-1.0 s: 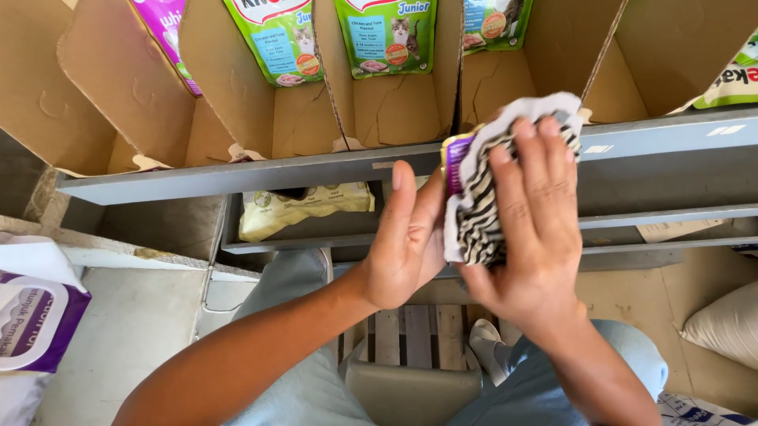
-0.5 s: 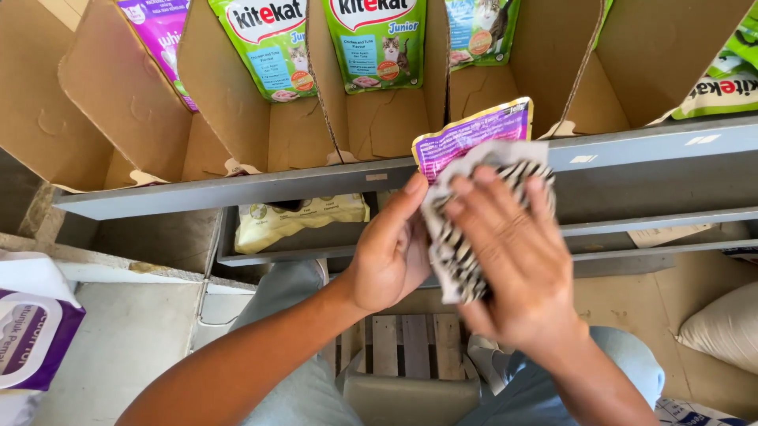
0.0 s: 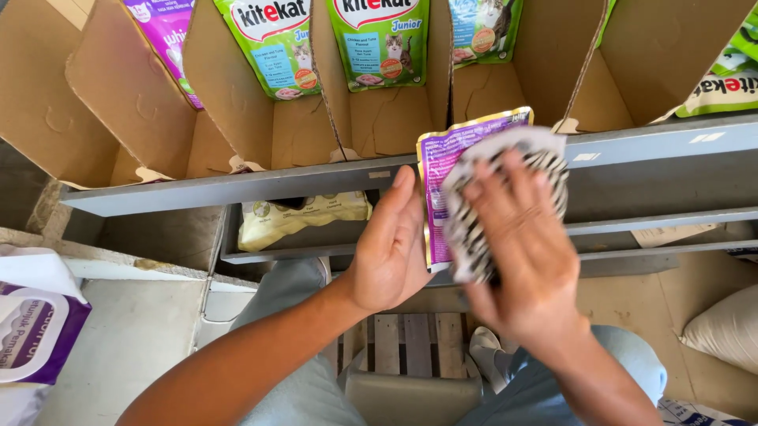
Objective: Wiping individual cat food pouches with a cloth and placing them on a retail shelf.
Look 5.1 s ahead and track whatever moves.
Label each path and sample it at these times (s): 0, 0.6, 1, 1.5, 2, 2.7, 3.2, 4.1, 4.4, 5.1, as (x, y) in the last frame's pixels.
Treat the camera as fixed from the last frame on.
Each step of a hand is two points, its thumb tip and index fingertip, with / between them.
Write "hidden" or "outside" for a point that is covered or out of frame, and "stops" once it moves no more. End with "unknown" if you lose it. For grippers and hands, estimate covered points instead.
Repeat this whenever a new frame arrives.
purple cat food pouch: (456, 172) (455, 209) (455, 211) (455, 186) (463, 179) (452, 214) (445, 173) (468, 176) (481, 171) (456, 181)
black and white striped cloth: (500, 201) (496, 208) (488, 214) (503, 210) (482, 223) (483, 221) (484, 215) (459, 248) (470, 233) (481, 223)
left hand: (405, 176)/(475, 155) (408, 174)/(500, 177) (412, 180)/(492, 173) (393, 171)/(462, 151) (405, 180)/(468, 176) (408, 190)/(492, 173) (368, 160)/(457, 133) (371, 156)/(476, 156) (384, 168)/(491, 162) (416, 181)/(468, 163)
right hand: (460, 253)/(471, 188) (449, 267)/(457, 203) (453, 267)/(455, 205) (472, 258)/(481, 201) (456, 266)/(458, 220) (458, 268)/(458, 211) (450, 273)/(452, 213) (436, 296)/(417, 250) (445, 285)/(436, 226) (459, 273)/(459, 214)

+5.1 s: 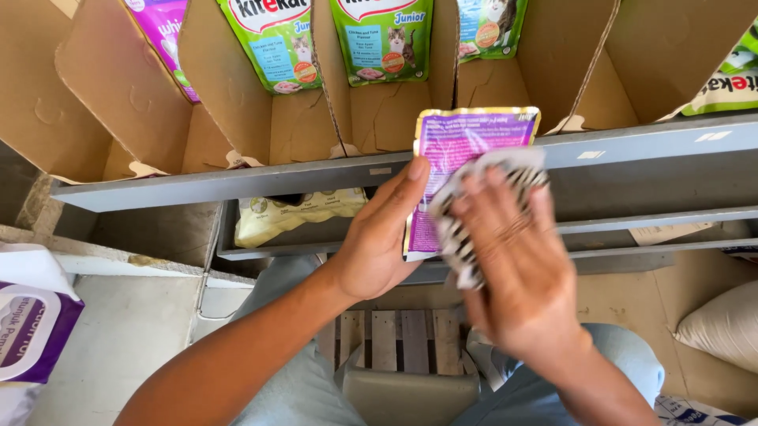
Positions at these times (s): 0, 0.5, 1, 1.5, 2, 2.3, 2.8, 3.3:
purple cat food pouch: (462, 168) (463, 174) (469, 180) (458, 163) (454, 171) (474, 175) (455, 161) (394, 138)
black and white striped cloth: (486, 213) (504, 197) (505, 204) (493, 203) (480, 228) (514, 199) (460, 228) (493, 196)
left hand: (420, 168)/(475, 149) (418, 168)/(478, 149) (448, 189)/(498, 191) (406, 175)/(460, 148) (414, 177)/(453, 148) (442, 185)/(485, 164) (416, 175)/(466, 123) (333, 139)/(423, 78)
right hand: (462, 264)/(464, 203) (474, 255)/(473, 194) (465, 254)/(466, 196) (460, 262)/(454, 203) (463, 272)/(461, 214) (472, 252)/(483, 196) (443, 284)/(427, 228) (471, 252)/(465, 200)

